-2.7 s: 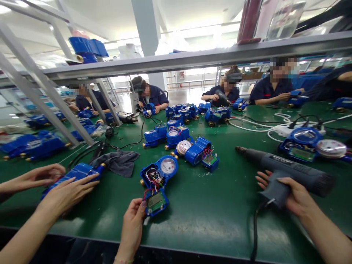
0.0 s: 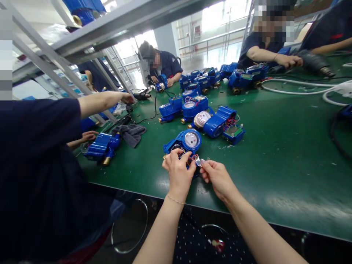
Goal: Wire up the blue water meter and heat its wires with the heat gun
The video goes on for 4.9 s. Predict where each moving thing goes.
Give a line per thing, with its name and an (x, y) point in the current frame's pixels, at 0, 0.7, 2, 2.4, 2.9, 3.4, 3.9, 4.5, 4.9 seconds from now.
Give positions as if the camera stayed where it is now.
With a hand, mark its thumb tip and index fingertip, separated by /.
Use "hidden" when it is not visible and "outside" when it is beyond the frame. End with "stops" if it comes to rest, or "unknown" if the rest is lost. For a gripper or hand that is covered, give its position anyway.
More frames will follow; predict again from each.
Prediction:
blue water meter with wired display module: (184, 147) (187, 148) (171, 148) (175, 153) (175, 153) (174, 152) (175, 153) stops
clear plastic scrap: (200, 163) (202, 163) (242, 173) stops
left hand: (193, 161)/(191, 155) (188, 163)/(183, 151) (170, 169)/(165, 170) (174, 174)/(174, 174) (174, 181)/(175, 175) (171, 177)/(177, 169) (181, 177)/(188, 176) (177, 177)/(182, 175) (175, 176)/(177, 174)
right hand: (199, 160)/(201, 167) (205, 165)/(210, 169) (177, 158)/(176, 157) (178, 182)/(185, 169) (185, 190)/(188, 175) (183, 188)/(180, 189) (185, 189)/(186, 180) (180, 198)/(174, 194) (186, 166)/(188, 172)

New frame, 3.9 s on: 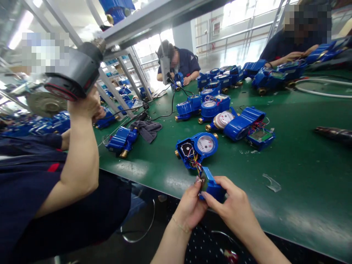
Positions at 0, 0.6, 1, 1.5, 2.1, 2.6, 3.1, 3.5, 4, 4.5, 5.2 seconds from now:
blue water meter with wired display module: (196, 153) (196, 153) (196, 154) (197, 155) (198, 156) (197, 159) (198, 164) stops
left hand: (202, 179)/(209, 179) (198, 178)/(202, 176) (194, 177)/(195, 175) (193, 175)/(193, 176) (193, 173)/(192, 177) (194, 180)/(196, 183) (215, 217)/(224, 211) (196, 180)/(199, 182) (186, 179)/(186, 180) (187, 175)/(188, 175) (220, 220)/(228, 198)
right hand: (207, 192)/(208, 183) (200, 201)/(194, 195) (207, 168)/(208, 174) (205, 167)/(203, 171) (206, 174)/(204, 167) (201, 176)/(196, 176) (202, 176)/(198, 180) (198, 179)/(194, 186) (203, 183)/(203, 189) (201, 185)/(203, 190) (201, 188)/(187, 195)

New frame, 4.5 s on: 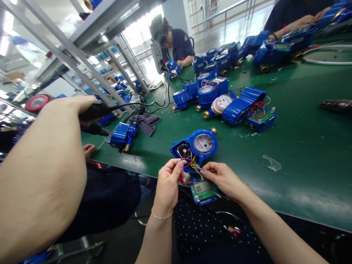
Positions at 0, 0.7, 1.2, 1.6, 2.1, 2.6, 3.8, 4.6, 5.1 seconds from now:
left hand: (184, 162)/(185, 162) (216, 200)/(224, 180) (196, 172)/(194, 172) (188, 169)/(185, 171) (184, 170)/(178, 172) (181, 169)/(178, 169) (197, 179)/(189, 170) (193, 177)/(183, 169) (195, 183)/(185, 168)
right hand: (200, 171)/(202, 176) (199, 173)/(187, 181) (197, 180)/(192, 184) (207, 167)/(197, 176) (217, 158)/(214, 156) (211, 169)/(212, 166) (202, 167)/(202, 169) (210, 169)/(208, 167) (193, 177)/(193, 174)

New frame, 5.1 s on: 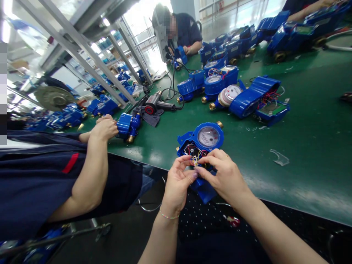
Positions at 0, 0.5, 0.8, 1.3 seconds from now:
left hand: (199, 173)/(189, 158) (199, 172)/(190, 158) (199, 164)/(191, 156) (201, 160)/(191, 155)
right hand: (197, 167)/(197, 164) (202, 170)/(201, 170) (202, 171)/(202, 170) (206, 166)/(206, 170)

